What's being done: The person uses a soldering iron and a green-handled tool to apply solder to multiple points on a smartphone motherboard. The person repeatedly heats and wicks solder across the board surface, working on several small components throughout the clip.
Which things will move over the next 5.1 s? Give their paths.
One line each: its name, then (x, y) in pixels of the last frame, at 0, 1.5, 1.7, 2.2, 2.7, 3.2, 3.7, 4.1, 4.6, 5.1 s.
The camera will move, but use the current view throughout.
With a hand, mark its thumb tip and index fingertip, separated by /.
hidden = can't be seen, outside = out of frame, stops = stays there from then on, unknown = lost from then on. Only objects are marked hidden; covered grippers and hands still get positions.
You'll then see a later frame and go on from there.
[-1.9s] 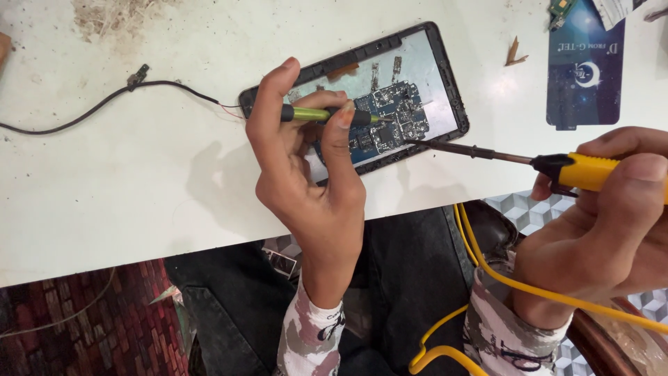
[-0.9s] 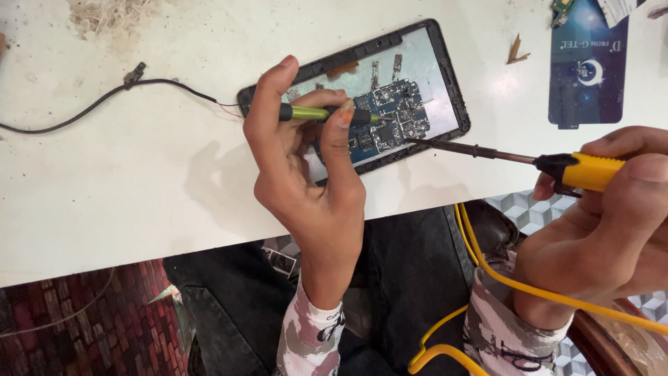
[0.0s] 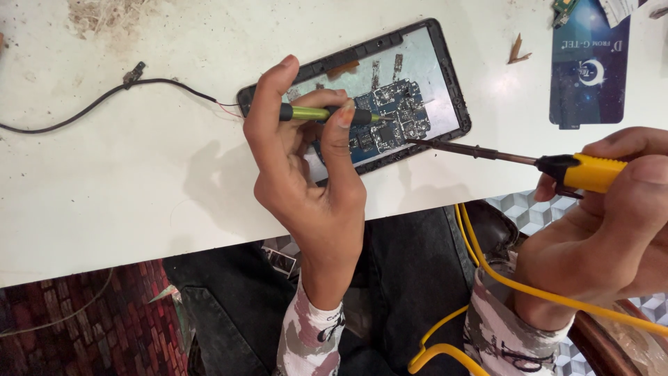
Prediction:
yellow soldering iron: (579, 172) (579, 172) (581, 173) (582, 172) (577, 173) (564, 176) (557, 176) (558, 164) (561, 159) (569, 162)
green-handled screwdriver: (322, 114) (326, 112) (328, 112) (328, 114) (322, 114) (311, 119) (305, 118) (304, 107) (306, 101) (314, 104)
left hand: (341, 110)/(292, 77) (344, 106)/(298, 73) (346, 111)/(300, 77) (345, 110)/(299, 78) (340, 109)/(292, 74) (330, 113)/(282, 80) (324, 113)/(275, 79) (321, 103)/(271, 68) (323, 98)/(272, 61) (332, 99)/(283, 64)
right hand: (625, 183)/(594, 175) (643, 179)/(652, 170) (646, 181)/(646, 175) (646, 184)/(632, 176) (641, 183)/(636, 174) (627, 186)/(622, 178) (618, 183)/(614, 176) (615, 173)/(611, 167) (618, 165)/(609, 157) (629, 170)/(610, 163)

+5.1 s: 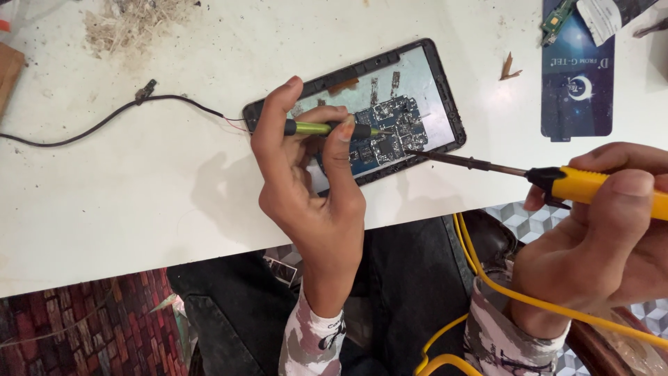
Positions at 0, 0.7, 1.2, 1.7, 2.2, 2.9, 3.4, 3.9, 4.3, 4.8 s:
yellow soldering iron: (566, 184) (577, 193) (586, 200) (592, 202) (591, 198) (581, 193) (574, 181) (576, 181) (581, 180) (584, 180)
green-handled screwdriver: (325, 128) (336, 136) (343, 143) (346, 146) (346, 142) (336, 135) (328, 123) (333, 123) (337, 122) (342, 122)
left hand: (341, 123)/(296, 92) (352, 130)/(306, 95) (360, 139)/(318, 109) (362, 141)/(319, 110) (362, 135)/(318, 103) (353, 130)/(308, 100) (344, 117)/(298, 85) (350, 118)/(307, 85) (353, 116)/(310, 84) (358, 116)/(315, 83)
right hand: (623, 192)/(605, 185) (632, 199)/(609, 192) (639, 209)/(603, 206) (645, 215)/(603, 209) (642, 210)/(600, 204) (641, 198)/(625, 186) (633, 189)/(623, 182) (636, 189)/(627, 182) (643, 187)/(637, 180) (645, 188)/(642, 178)

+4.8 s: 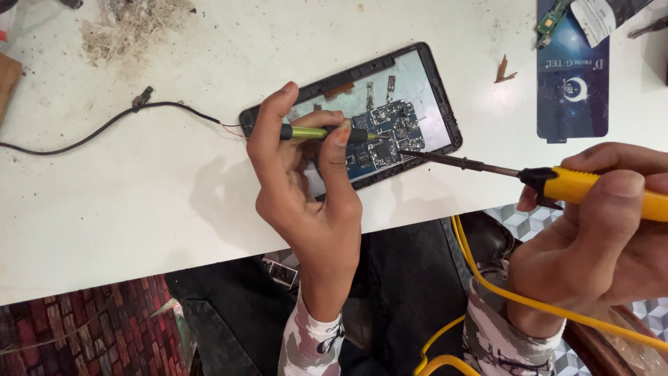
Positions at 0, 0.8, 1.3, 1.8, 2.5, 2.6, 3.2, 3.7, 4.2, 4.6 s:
yellow soldering iron: (558, 185) (560, 180) (550, 170) (552, 144) (536, 163) (537, 163) (549, 165) (554, 166) (554, 166) (563, 166)
right hand: (615, 193)/(613, 183) (617, 186)/(616, 179) (608, 171)/(617, 168) (597, 120)/(630, 132) (576, 160)/(618, 165) (575, 160)/(617, 166) (596, 153)/(638, 167) (601, 154)/(640, 167) (602, 159)/(644, 167) (611, 157)/(646, 170)

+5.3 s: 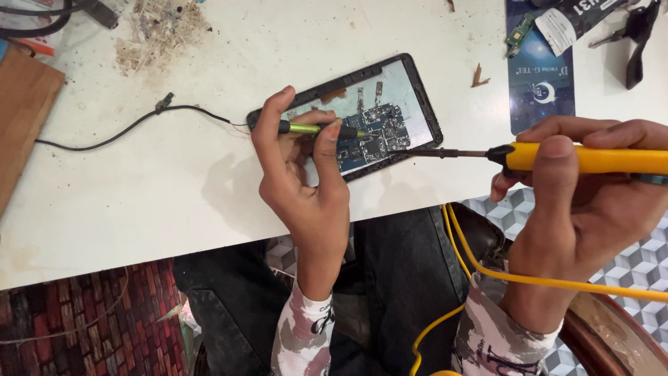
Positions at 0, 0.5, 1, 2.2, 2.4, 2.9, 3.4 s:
yellow soldering iron: (519, 157) (521, 156) (523, 160) (510, 168) (508, 167) stops
green-handled screwdriver: (315, 129) (317, 128) (318, 131) (309, 141) (306, 142) stops
left hand: (330, 127)/(295, 100) (332, 125)/(297, 98) (332, 129)/(297, 102) (322, 138)/(286, 113) stops
right hand: (555, 147)/(588, 156) (560, 153)/(592, 157) (558, 148)/(589, 157) (549, 156)/(572, 167) (547, 154)/(570, 169) (545, 161)/(570, 168) (542, 163)/(568, 167)

